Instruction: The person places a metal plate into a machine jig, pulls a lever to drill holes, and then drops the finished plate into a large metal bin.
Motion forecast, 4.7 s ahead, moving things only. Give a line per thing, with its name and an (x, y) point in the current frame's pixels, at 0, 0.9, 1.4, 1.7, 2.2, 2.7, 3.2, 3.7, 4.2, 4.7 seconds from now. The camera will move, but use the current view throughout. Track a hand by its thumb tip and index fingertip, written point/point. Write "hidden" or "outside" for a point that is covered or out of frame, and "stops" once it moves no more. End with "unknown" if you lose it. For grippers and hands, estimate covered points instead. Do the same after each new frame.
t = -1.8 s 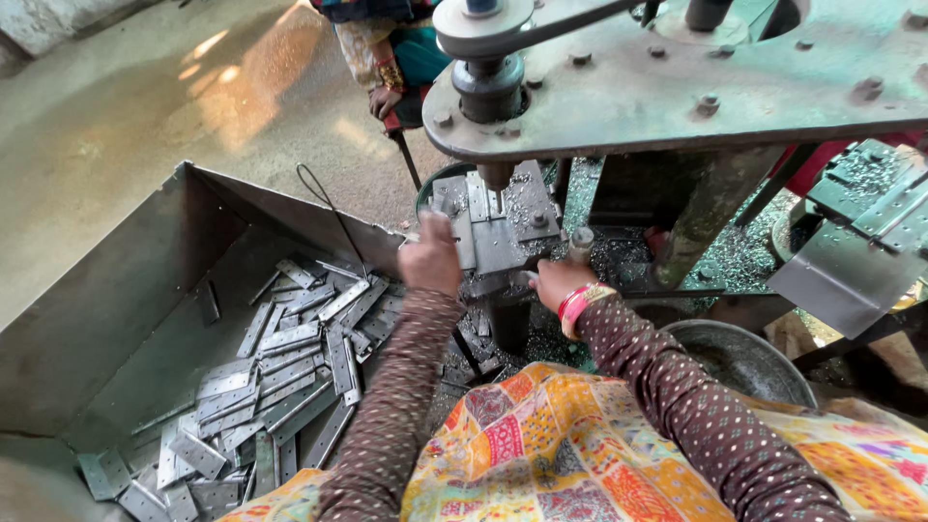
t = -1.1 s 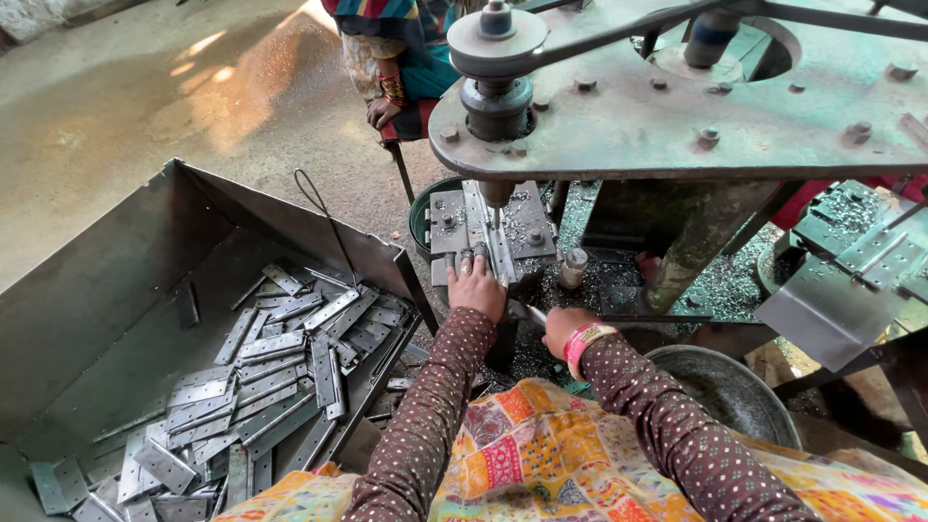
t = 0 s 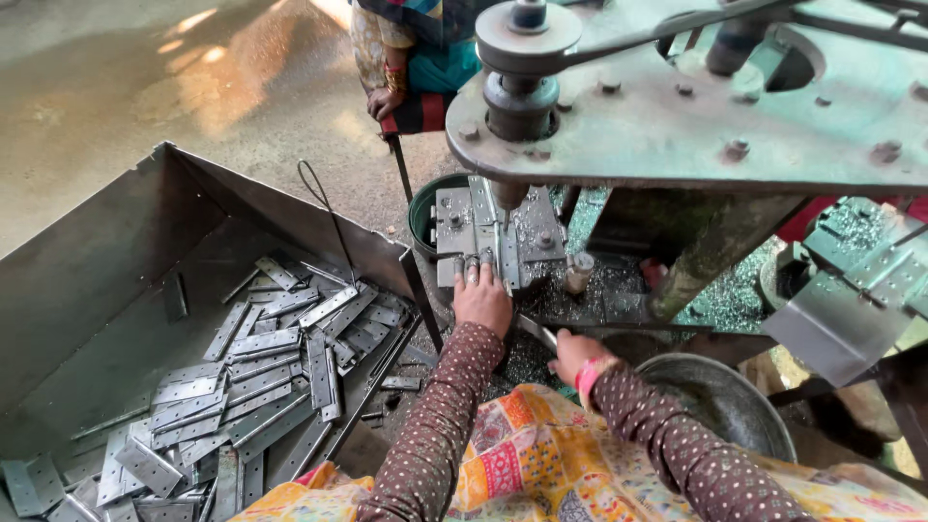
metal drill lever handle: (539, 334) (538, 348) (538, 359) (533, 322) (532, 322) (532, 322) (541, 338) (536, 343) (537, 348) (534, 336)
steel hinge plate: (499, 252) (487, 227) (483, 224) (489, 239) (496, 255) (471, 263) (497, 254) (493, 256) (491, 246) (488, 234)
left hand: (503, 288)/(492, 272) (490, 262)/(484, 256) (481, 255)/(480, 251) (490, 278)/(485, 273) (496, 255)/(484, 253) (483, 282)/(451, 261) (498, 269)/(489, 250) (496, 277)/(486, 263) (492, 282)/(485, 270) (495, 269)/(484, 261)
right hand: (554, 362)/(569, 347) (549, 379)/(564, 368) (554, 388)/(568, 379) (541, 312)/(557, 298) (545, 308)/(558, 293) (540, 312)/(553, 299) (548, 367)/(562, 348) (548, 370)/(562, 357) (551, 370)/(564, 361) (542, 357)/(559, 345)

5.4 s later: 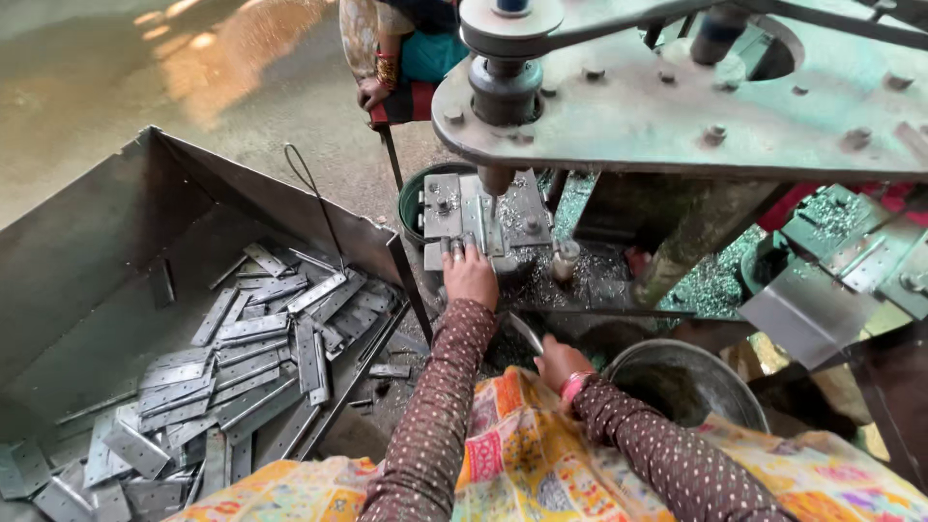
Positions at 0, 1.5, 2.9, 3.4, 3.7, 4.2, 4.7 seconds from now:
metal drill lever handle: (526, 334) (529, 318) (523, 314) (522, 317) (525, 322) (528, 339) (527, 325)
steel hinge plate: (483, 226) (480, 207) (480, 207) (480, 207) (480, 207) (480, 207) hidden
steel hinge plate: hidden hidden (308, 276) (486, 267) (489, 257) (489, 250) (480, 228)
left hand: (483, 274)/(479, 269) (319, 339)/(294, 337) (316, 297)/(290, 274) (509, 291)/(477, 266) (492, 279)/(482, 263) (487, 280)/(480, 266) (487, 267)/(477, 259)
right hand: (536, 362)/(548, 355) (537, 327)/(551, 310) (531, 328)/(546, 318) (528, 332)/(544, 319) (530, 340)/(545, 325) (536, 362)/(551, 351) (538, 357)/(552, 344)

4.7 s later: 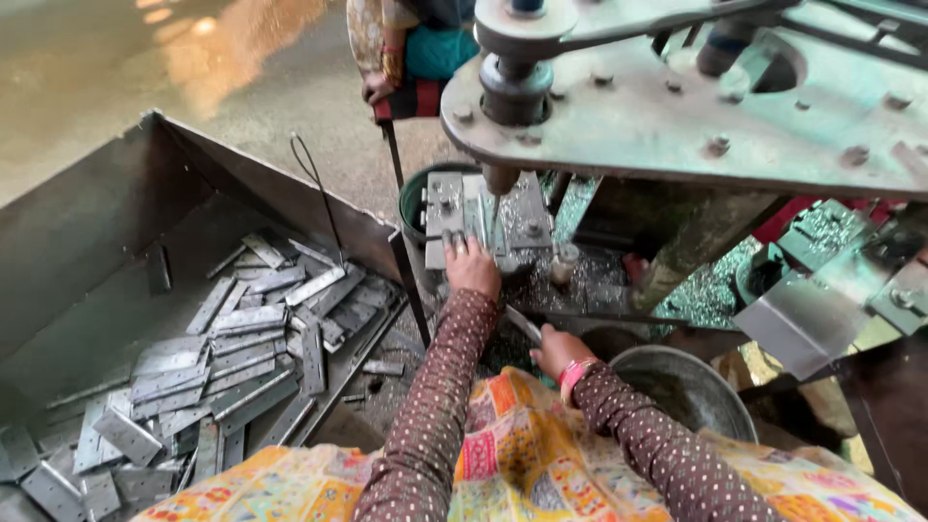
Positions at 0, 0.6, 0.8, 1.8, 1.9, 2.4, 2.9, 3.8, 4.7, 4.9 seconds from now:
steel hinge plate: (483, 226) (485, 240) (486, 229) (488, 236) (492, 256) (482, 220) (493, 269) (488, 234) (485, 236) (486, 220)
left hand: (488, 265)/(478, 257) (483, 276)/(479, 267) (486, 267)/(482, 258) (488, 273)/(483, 268) (484, 299)/(486, 283) (488, 227)/(476, 231) (496, 291)/(482, 267) (484, 260)/(480, 251) (483, 273)/(479, 261) (485, 255)/(482, 244)
right hand: (535, 358)/(550, 346) (530, 363)/(545, 350) (527, 356)/(544, 345) (535, 313)/(552, 302) (544, 297)/(560, 284) (544, 295)/(564, 282) (539, 296)/(557, 281) (529, 364)/(546, 348) stops

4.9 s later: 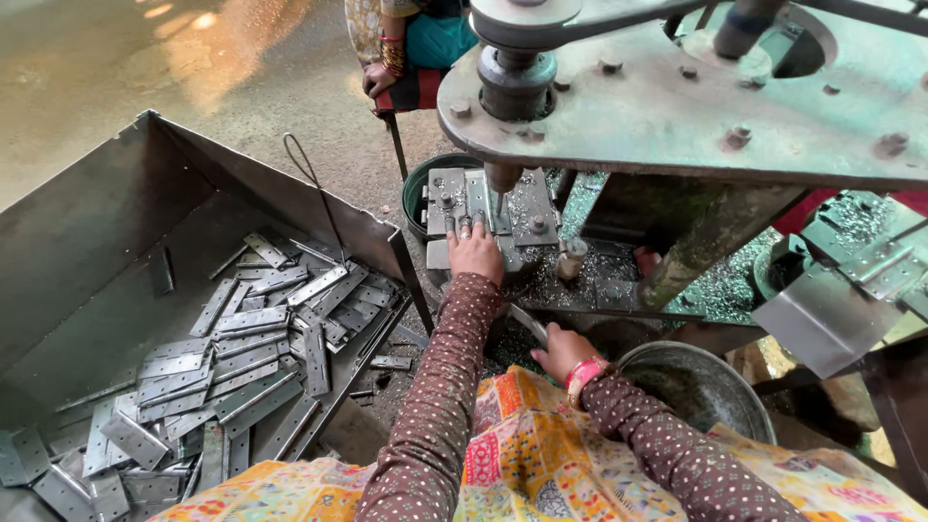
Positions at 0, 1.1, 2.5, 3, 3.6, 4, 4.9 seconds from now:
metal drill lever handle: (528, 323) (538, 339) (520, 298) (522, 304) (528, 303) (528, 316) (529, 316)
steel hinge plate: hidden hidden (317, 344) (427, 215) (493, 253) (495, 237) (490, 225)
left hand: (489, 241)/(485, 231) (491, 231)/(488, 223) (303, 351)/(300, 349) (423, 233)/(421, 210) (516, 294)/(485, 269) (495, 266)/(490, 257) (492, 259)/(486, 250)
right hand: (533, 351)/(552, 338) (546, 369)/(564, 357) (528, 303)/(540, 292) (529, 309)/(543, 295) (530, 313)/(544, 297) (536, 346)/(552, 329) (538, 347)/(556, 328)

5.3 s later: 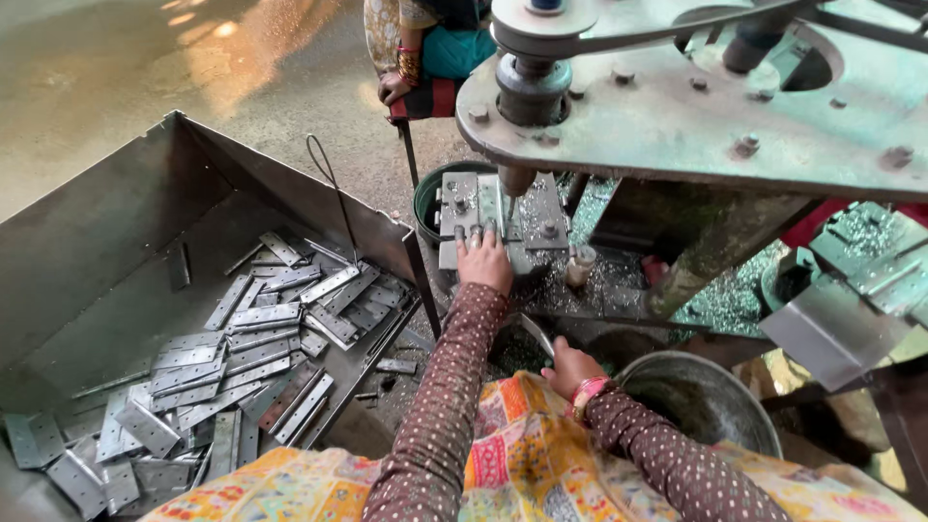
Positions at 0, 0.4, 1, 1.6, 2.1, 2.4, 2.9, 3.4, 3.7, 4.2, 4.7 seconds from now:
metal drill lever handle: (538, 336) (537, 347) (548, 328) (548, 328) (533, 317) (537, 330) (537, 320) (543, 340) (532, 322) (532, 322) (551, 327)
steel hinge plate: (496, 212) (490, 206) (508, 271) (487, 261) (502, 251) (500, 234) (497, 219) (499, 229) (499, 226) (495, 211) (498, 204)
left hand: (499, 260)/(498, 244) (486, 239)/(486, 232) (500, 296)/(501, 284) (493, 278)/(465, 255) (497, 270)/(492, 258) (495, 266)/(490, 258) (496, 253)/(491, 246) (498, 272)/(492, 266) (498, 263)/(495, 259) (493, 253)/(491, 254) (462, 257)/(459, 246)
right hand: (545, 376)/(561, 356) (545, 379)/(560, 362) (554, 297)/(571, 283) (554, 299)/(568, 288) (544, 317)/(563, 304) (541, 374)/(559, 353) (542, 359)/(559, 342) (545, 369)/(562, 355) (535, 356)/(555, 339) (536, 356)/(556, 340) (553, 351)/(574, 331)

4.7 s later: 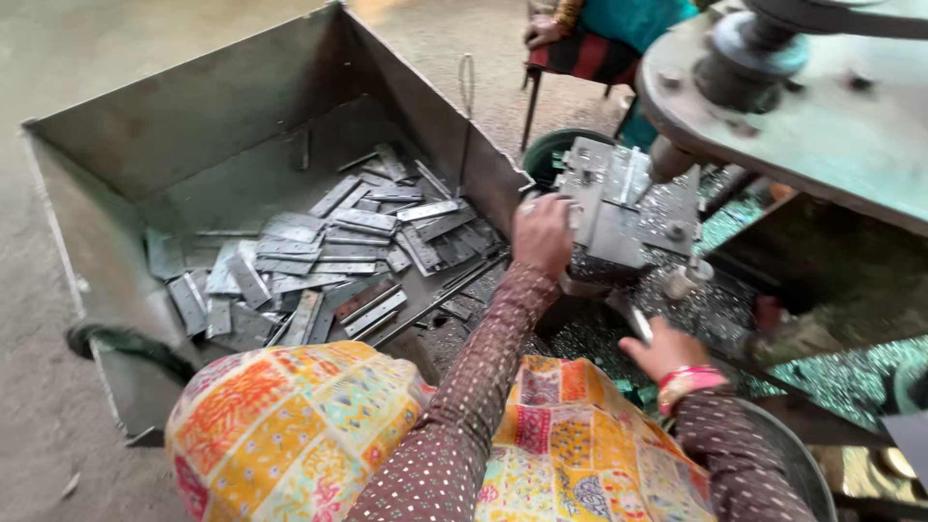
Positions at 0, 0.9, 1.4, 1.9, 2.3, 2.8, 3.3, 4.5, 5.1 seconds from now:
metal drill lever handle: (634, 318) (624, 301) (625, 296) (629, 295) (624, 308) (620, 309) (620, 308) (634, 306) (634, 306)
steel hinge plate: (428, 210) (422, 215) (506, 165) (619, 241) (624, 224) (618, 217) (623, 203) (622, 227) (611, 219)
left hand: (569, 218)/(569, 205) (427, 227)/(426, 222) (479, 191)/(484, 168) (609, 272)/(595, 248) (605, 241)/(599, 227) (597, 256)/(592, 242) (603, 237)/(602, 223) (587, 269)/(597, 248) (608, 232)/(611, 212)
right hand: (627, 341)/(655, 330) (644, 306)/(656, 296) (638, 300)/(652, 291) (634, 298)/(650, 287) (622, 343)/(646, 328) (614, 340)/(642, 330) (616, 343)/(642, 331) (654, 292)/(673, 282) (654, 295)/(674, 283)

